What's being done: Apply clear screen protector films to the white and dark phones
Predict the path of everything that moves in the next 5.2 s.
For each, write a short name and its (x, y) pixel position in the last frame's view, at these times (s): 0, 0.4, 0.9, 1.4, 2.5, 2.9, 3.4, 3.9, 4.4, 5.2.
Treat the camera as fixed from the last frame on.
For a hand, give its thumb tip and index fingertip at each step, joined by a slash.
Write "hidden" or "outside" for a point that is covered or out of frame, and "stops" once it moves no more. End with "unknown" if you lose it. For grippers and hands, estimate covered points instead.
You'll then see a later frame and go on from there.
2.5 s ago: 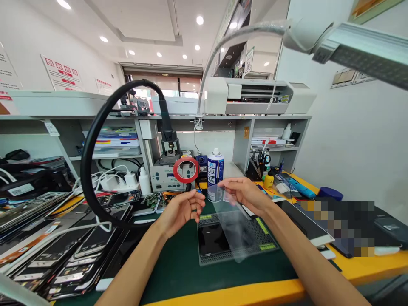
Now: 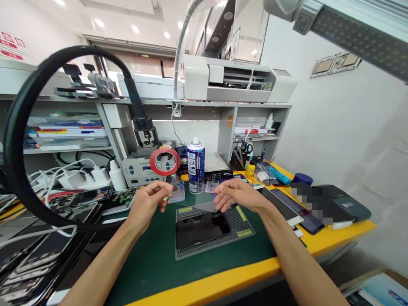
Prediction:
clear screen protector film: (193, 193) (192, 191) (194, 193) (195, 190) (205, 211) (208, 221) (206, 224) (205, 225) (200, 223) (209, 228)
left hand: (174, 187)/(171, 192) (171, 186)/(169, 190) (175, 187)/(172, 192) (174, 187)/(173, 192) (182, 202)/(179, 209) (182, 211)/(180, 215) (182, 211)/(181, 217) (167, 231)/(182, 215) (170, 253)/(181, 218) (173, 250)/(182, 226)
right hand: (215, 187)/(215, 196) (216, 183)/(218, 193) (215, 184)/(215, 193) (215, 200)/(213, 175) (229, 202)/(226, 199) (228, 210)/(226, 207) (225, 210)/(224, 209) (225, 211)/(227, 211) unknown

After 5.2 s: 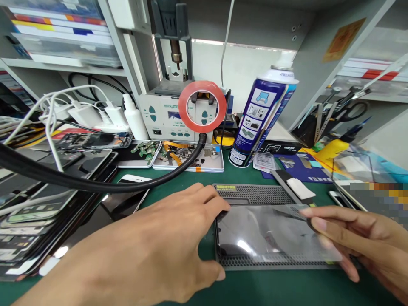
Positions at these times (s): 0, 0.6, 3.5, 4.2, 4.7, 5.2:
left hand: (218, 265)/(230, 221) (224, 259)/(228, 231) (226, 252)/(228, 231) (225, 250)/(235, 218) (211, 252)/(224, 206) (214, 251)/(231, 207)

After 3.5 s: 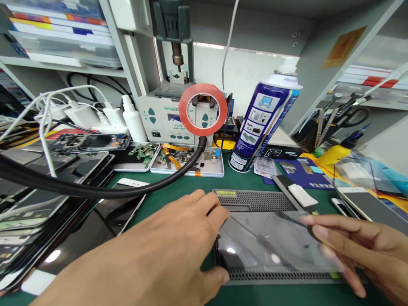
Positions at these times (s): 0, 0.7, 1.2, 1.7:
left hand: (226, 266)/(229, 242) (225, 264)/(236, 227) (210, 265)/(225, 215) (213, 264)/(231, 216)

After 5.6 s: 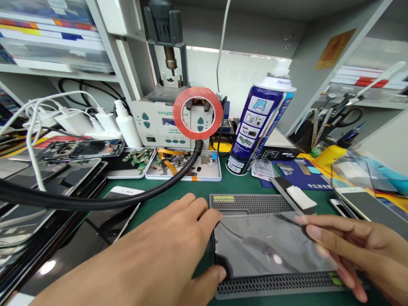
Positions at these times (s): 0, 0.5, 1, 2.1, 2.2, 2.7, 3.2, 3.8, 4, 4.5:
left hand: (219, 266)/(225, 244) (216, 264)/(224, 239) (214, 272)/(225, 230) (213, 280)/(225, 236) (213, 280)/(225, 236) (215, 275)/(224, 233) (218, 271)/(225, 227) (220, 268)/(228, 220) (217, 269)/(225, 226) (216, 268)/(223, 224)

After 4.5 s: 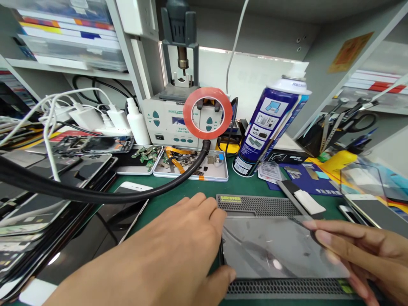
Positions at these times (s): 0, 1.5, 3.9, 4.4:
clear screen protector film: (280, 247) (279, 247) (268, 244) (268, 244)
left hand: (225, 268)/(231, 224) (231, 265)/(241, 239) unknown

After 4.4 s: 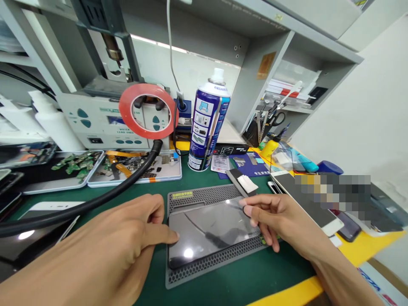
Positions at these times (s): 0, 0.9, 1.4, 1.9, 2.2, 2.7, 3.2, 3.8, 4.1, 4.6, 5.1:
right hand: (244, 208)/(237, 204) (244, 207)/(238, 206) (250, 209)/(245, 210) (247, 209)/(243, 209) (246, 209)/(244, 209) (245, 212)/(244, 208) (248, 206)/(244, 200) (272, 195)/(260, 204) (275, 195)/(263, 202) (294, 179)/(280, 191) (262, 218)/(237, 205)

